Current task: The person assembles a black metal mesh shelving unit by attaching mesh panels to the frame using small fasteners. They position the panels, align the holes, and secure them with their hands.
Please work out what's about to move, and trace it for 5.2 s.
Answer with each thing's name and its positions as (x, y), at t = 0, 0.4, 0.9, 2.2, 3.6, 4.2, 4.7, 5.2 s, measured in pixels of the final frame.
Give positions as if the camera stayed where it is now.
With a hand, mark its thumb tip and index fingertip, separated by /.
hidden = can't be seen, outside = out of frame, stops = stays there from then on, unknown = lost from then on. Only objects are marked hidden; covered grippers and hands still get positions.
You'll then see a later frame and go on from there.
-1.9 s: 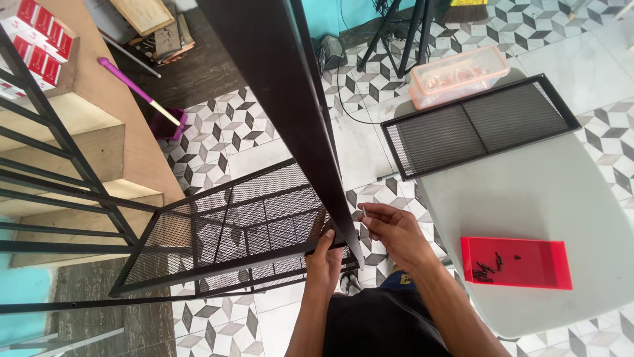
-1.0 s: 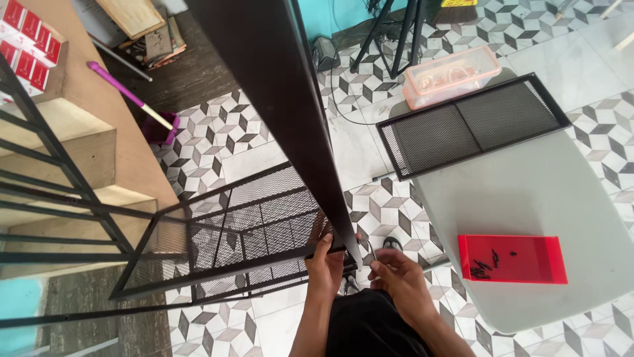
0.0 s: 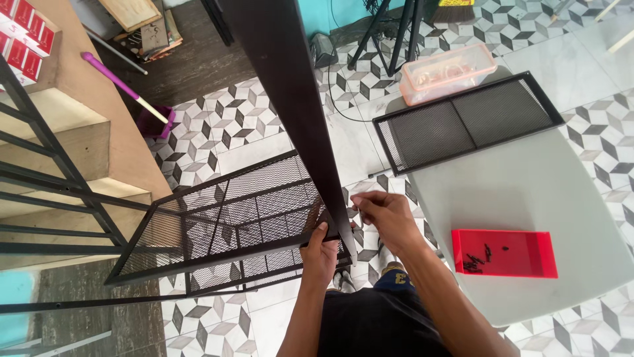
black metal mesh shelf panel: (231, 215) (228, 214) (227, 213) (220, 218) stops
small metal hex key: (354, 209) (351, 228) (365, 236) (369, 219) (371, 236) (366, 234) stops
right hand: (356, 200)/(351, 199) (358, 231)/(361, 239) (369, 254)/(363, 243) (370, 210)/(361, 204) (378, 242)/(377, 223) (375, 223)/(369, 230) (366, 210)/(365, 207) (370, 234)/(363, 228)

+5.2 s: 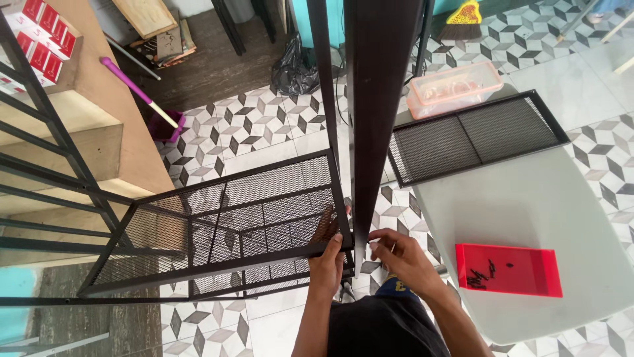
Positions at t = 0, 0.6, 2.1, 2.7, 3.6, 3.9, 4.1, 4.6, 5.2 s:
black metal mesh shelf panel: (228, 220) (224, 219) (239, 218) (246, 221) (241, 222) (240, 222) (243, 222) stops
small metal hex key: (373, 241) (371, 239) hidden (387, 233) hidden hidden hidden (389, 228) hidden
left hand: (341, 233)/(340, 213) (344, 233)/(343, 212) (356, 222)/(353, 203) (357, 223)/(355, 206) (359, 220)/(355, 203) stops
right hand: (375, 244)/(368, 239) (374, 244)/(371, 246) (381, 229)/(385, 238) (388, 237)/(388, 236) (389, 229)/(392, 240) (386, 219)/(393, 234) (388, 222)/(391, 232) (393, 235)/(381, 222) (387, 221)/(394, 234)

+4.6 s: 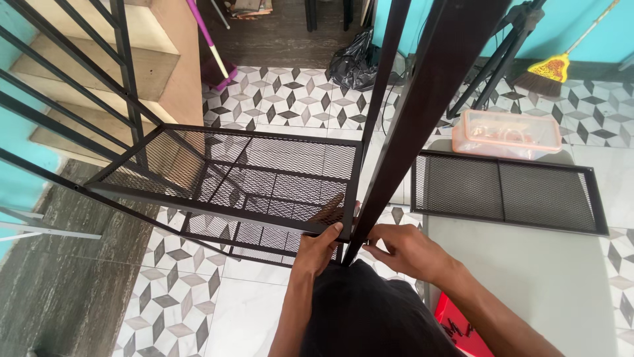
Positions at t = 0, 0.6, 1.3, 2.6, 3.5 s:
black metal mesh shelf panel: (236, 180) (238, 177) (236, 177) (222, 166) (229, 175)
right hand: (367, 251)/(362, 234) (368, 235)/(370, 251) (365, 239)/(363, 256) (367, 239)/(371, 259) (369, 247)/(370, 249)

